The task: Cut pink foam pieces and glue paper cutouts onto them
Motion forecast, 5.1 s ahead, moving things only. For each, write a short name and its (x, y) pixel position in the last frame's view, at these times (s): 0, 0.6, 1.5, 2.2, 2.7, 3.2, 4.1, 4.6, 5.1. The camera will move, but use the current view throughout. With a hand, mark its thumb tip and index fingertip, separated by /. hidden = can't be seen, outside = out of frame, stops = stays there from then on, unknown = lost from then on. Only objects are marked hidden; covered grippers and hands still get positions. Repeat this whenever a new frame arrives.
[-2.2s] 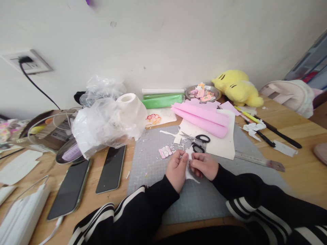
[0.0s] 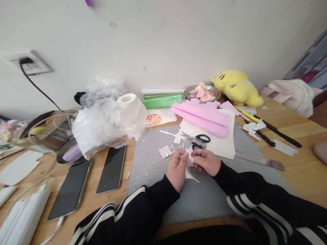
irregular white paper scrap: (189, 167) (188, 167) (188, 167) (188, 168) (187, 167) (187, 169) (193, 182) stops
left hand: (188, 153)/(188, 159) (188, 153)/(188, 158) (188, 151)/(187, 158) (189, 153)/(187, 158) (185, 152)/(185, 158) (187, 153)/(187, 160) (189, 154)/(189, 160) (188, 153)/(188, 160) (164, 149)/(164, 153)
right hand: (192, 161)/(193, 162) (190, 164)/(195, 164) (188, 159)/(192, 165) (188, 164)/(195, 164) (189, 167)/(192, 167) (210, 139)/(212, 142) (190, 158)/(192, 156) (193, 153)/(195, 155) (192, 157)/(190, 160)

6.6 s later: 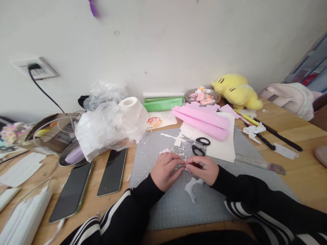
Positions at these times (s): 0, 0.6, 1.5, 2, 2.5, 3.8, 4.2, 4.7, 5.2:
irregular white paper scrap: (192, 185) (192, 185) (192, 185) (190, 178) (188, 173) (173, 163) (177, 163) (177, 169) (178, 173)
left hand: (182, 168)/(185, 164) (163, 151)/(164, 151) (173, 164)/(177, 156) (189, 182)/(192, 169) (186, 175)/(188, 179) (180, 166)/(182, 160) (182, 167)/(176, 158) (182, 169)/(180, 176) (184, 174)/(177, 180)
right hand: (187, 166)/(185, 169) (191, 160)/(186, 163) (189, 176)/(191, 178) (191, 187)/(189, 175) (191, 170)/(189, 172) (176, 164)/(176, 164) (181, 162)/(184, 168) (178, 170)/(184, 175) (182, 171)/(186, 179)

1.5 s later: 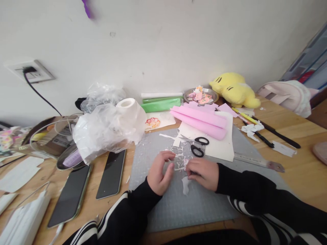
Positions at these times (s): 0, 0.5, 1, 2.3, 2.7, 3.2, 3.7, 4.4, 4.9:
irregular white paper scrap: (186, 183) (187, 179) (185, 174) (170, 164) (173, 165) (173, 171) (175, 175) (175, 169) (175, 171)
left hand: (171, 165)/(175, 157) (188, 183)/(190, 169) (185, 175)/(187, 179) (179, 166)/(180, 161) (180, 167)/(174, 159) (181, 170)/(179, 176) (182, 174)/(175, 181) (179, 167)/(181, 178) (179, 166)/(183, 179)
right hand: (188, 176)/(190, 178) (190, 187)/(187, 176) (189, 170)/(188, 173) (174, 165)/(174, 164) (179, 163)/(183, 168) (176, 171)/(183, 176) (180, 172)/(185, 180) (176, 170)/(182, 175) (181, 165)/(184, 175)

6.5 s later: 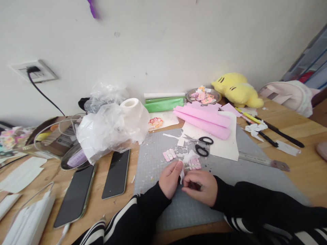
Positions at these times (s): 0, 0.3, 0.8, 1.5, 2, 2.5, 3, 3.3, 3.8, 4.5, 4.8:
left hand: (182, 161)/(183, 174) (184, 163)/(182, 174) (184, 163)/(183, 175) (186, 163)/(184, 169) (187, 165)/(184, 170) (187, 165)/(183, 169) (189, 168)/(185, 172) (189, 167)/(184, 172) (189, 166)/(185, 173) (191, 168)/(188, 176) (185, 164)/(186, 173)
right hand: (183, 190)/(187, 192) (188, 182)/(192, 184) (184, 188)/(189, 189) (186, 172)/(191, 175) (184, 175)/(188, 176) (189, 177)/(191, 177) (189, 178)/(189, 179) (190, 178)/(190, 178) (188, 176)/(189, 175) (190, 174)/(190, 174) (192, 174)/(192, 174)

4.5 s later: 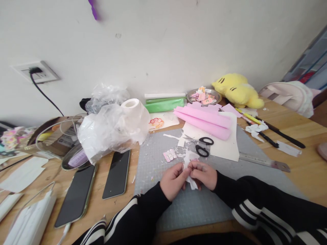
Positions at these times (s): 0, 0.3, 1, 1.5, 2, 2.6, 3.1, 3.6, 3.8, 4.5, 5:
left hand: (191, 168)/(188, 177) (185, 164)/(186, 174) (187, 167)/(188, 175) (189, 169)/(189, 177) (188, 168)/(188, 177) (186, 168)/(186, 180) (186, 167)/(185, 177) (181, 163)/(181, 174) (187, 168)/(186, 179) stops

